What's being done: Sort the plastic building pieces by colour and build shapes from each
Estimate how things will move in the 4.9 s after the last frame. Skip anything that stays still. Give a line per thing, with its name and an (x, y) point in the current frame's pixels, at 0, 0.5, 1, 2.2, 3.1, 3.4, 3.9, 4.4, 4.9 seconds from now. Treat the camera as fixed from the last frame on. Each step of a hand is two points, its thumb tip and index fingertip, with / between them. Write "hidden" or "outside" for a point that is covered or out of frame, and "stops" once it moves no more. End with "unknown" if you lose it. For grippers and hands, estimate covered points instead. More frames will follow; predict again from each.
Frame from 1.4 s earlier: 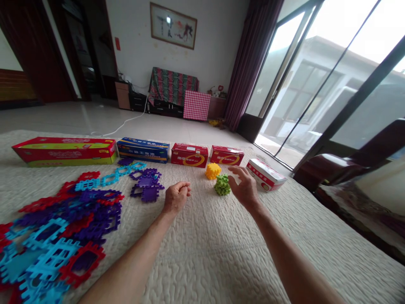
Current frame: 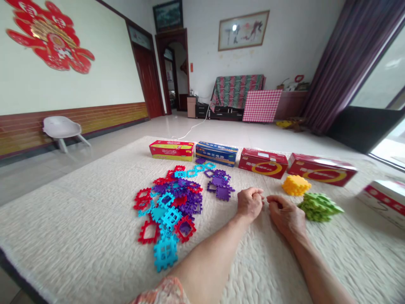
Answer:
red square frame piece: (185, 228) (185, 228) (185, 228) (208, 211) (252, 204) (263, 202) (260, 199) stops
red plastic building piece: (195, 188) (195, 188) (195, 188) (195, 188) (195, 188) (198, 187) (202, 185) (248, 204) (243, 205)
left hand: (257, 195)/(265, 191) (260, 196)/(269, 192) (226, 183)/(235, 179) (183, 198)/(185, 200) (227, 197)/(232, 196) (205, 192)/(208, 189) (200, 188)/(201, 191) (243, 208)/(247, 209) (231, 205)/(240, 204)
right hand: (273, 201)/(267, 199) (272, 201)/(266, 199) (266, 205)/(260, 200) (209, 217)/(205, 215) (255, 203)/(255, 196) (259, 203)/(266, 193) (259, 212)/(253, 200) (264, 207)/(260, 196) (249, 212)/(240, 207)

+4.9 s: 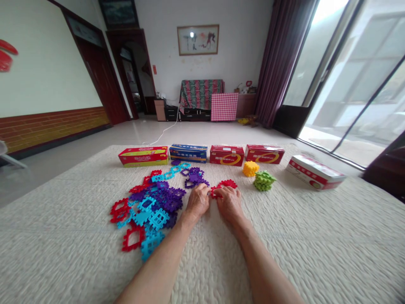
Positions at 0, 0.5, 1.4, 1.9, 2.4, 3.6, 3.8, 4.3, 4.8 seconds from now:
red plastic building piece: (215, 192) (220, 189) stops
red open-centred building piece: (156, 173) (156, 173) (155, 173) (156, 175) (156, 176) (158, 171) (158, 171) (166, 171) (187, 171)
red toothed building piece: (147, 181) (147, 181) (149, 181) (150, 181) (152, 182) (157, 181) (159, 181) (158, 178) (165, 174)
left hand: (205, 194)/(213, 192) (203, 187)/(208, 184) unknown
right hand: (220, 196)/(213, 194) (220, 190)/(217, 186) (155, 178)/(153, 171) (155, 178)/(154, 171) (154, 177)/(153, 175) (155, 176)/(150, 173) (156, 175)/(151, 175) (162, 173)/(160, 173) (180, 173)/(184, 168)

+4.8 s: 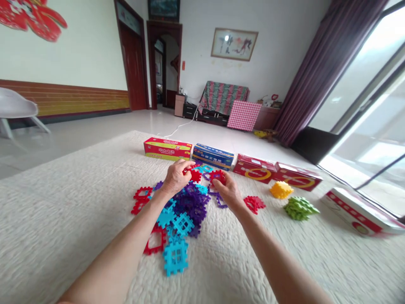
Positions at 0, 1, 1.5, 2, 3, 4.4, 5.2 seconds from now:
red open-centred building piece: (218, 177) (267, 202) (255, 205) (256, 205) (258, 202) hidden hidden
red toothed building piece: (193, 175) (256, 195) (251, 209) (254, 209) (257, 209) hidden hidden
red square frame piece: (155, 241) (155, 241) (155, 241) (155, 241) (155, 241) (148, 237) (249, 203)
left hand: (186, 171)/(195, 164) (264, 201)/(269, 198) (241, 191)/(246, 188) (259, 216)/(258, 196) (255, 202)/(258, 196) (142, 209)/(147, 202) (140, 206)/(142, 205)
right hand: (213, 179)/(215, 173) (269, 201)/(262, 197) (269, 205)/(266, 197) (270, 206)/(264, 195) (267, 204)/(261, 195) (152, 251)/(147, 250) (250, 208)/(248, 201)

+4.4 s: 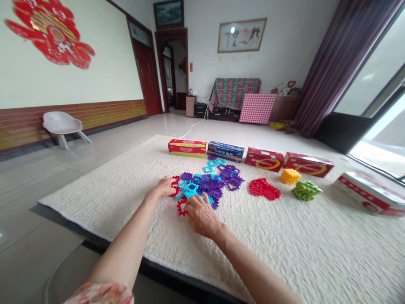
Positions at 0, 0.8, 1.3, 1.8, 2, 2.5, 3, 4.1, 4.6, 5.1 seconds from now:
red square frame piece: (183, 207) (259, 186) (262, 189) (263, 189) hidden hidden hidden hidden hidden hidden
bunch of red frame pieces: (175, 186) (176, 186) (174, 186) (173, 183) (195, 171) (262, 183) stops
bunch of purple building pieces: (230, 177) (230, 177) (230, 177) (230, 177) (230, 177) (230, 177) (228, 170) (220, 170) (211, 169) hidden
left hand: (175, 192)/(177, 187) (173, 190)/(174, 189) (173, 190)/(175, 189) (175, 183)/(172, 182) (199, 174)/(197, 170) (262, 184)/(261, 179) (241, 183)/(242, 182) (231, 173)/(228, 171) (218, 164)/(212, 164) (221, 165)/(216, 163)
right hand: (188, 213)/(184, 213) (258, 189)/(257, 185) (258, 194)/(257, 188) (264, 194)/(261, 187) (273, 195)/(270, 187) (271, 191)/(269, 184) (263, 193)/(262, 187) stops

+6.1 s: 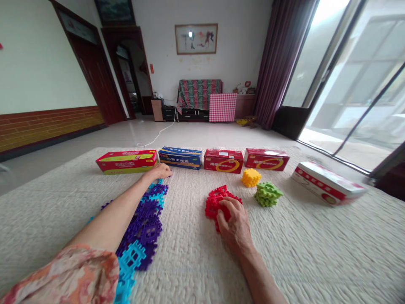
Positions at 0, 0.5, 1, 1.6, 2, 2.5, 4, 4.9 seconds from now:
green lattice building piece: hidden hidden (170, 180) (170, 180) (170, 180) (170, 180) (168, 179) (219, 202)
light blue window piece: outside outside outside outside outside (102, 265) (89, 264) (89, 264)
left hand: (169, 172)/(169, 172) (170, 172)/(169, 172) (173, 171)/(174, 172) (161, 203)/(168, 192) outside/(155, 265) (110, 278)/(123, 253) (167, 181)/(166, 184) (211, 193)/(214, 195)
right hand: (220, 210)/(217, 204) (221, 211)/(217, 204) (220, 210)/(217, 204) (219, 210)/(217, 204) (193, 228)/(189, 216) (128, 226)/(132, 214) (188, 235)/(179, 236) (229, 203)/(230, 194)

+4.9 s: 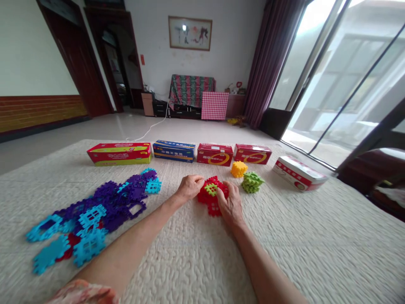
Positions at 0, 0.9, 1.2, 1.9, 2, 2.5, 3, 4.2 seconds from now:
green lattice building piece: (211, 189) (218, 196) (219, 193) (216, 194) (217, 195) (215, 190) (218, 189) (238, 173)
left hand: (204, 181)/(206, 183) (215, 179)/(219, 179) (213, 178)/(217, 178) (212, 179)/(218, 178) (210, 176)/(215, 176) (205, 171)/(208, 171) (208, 172)/(212, 174) (211, 175)/(212, 175)
right hand: (220, 189)/(221, 182) (209, 212)/(218, 181) (210, 204)/(217, 178) (209, 213)/(214, 181) (209, 210)/(213, 179) (208, 196)/(212, 173) (217, 194)/(214, 177) (236, 181)/(236, 165)

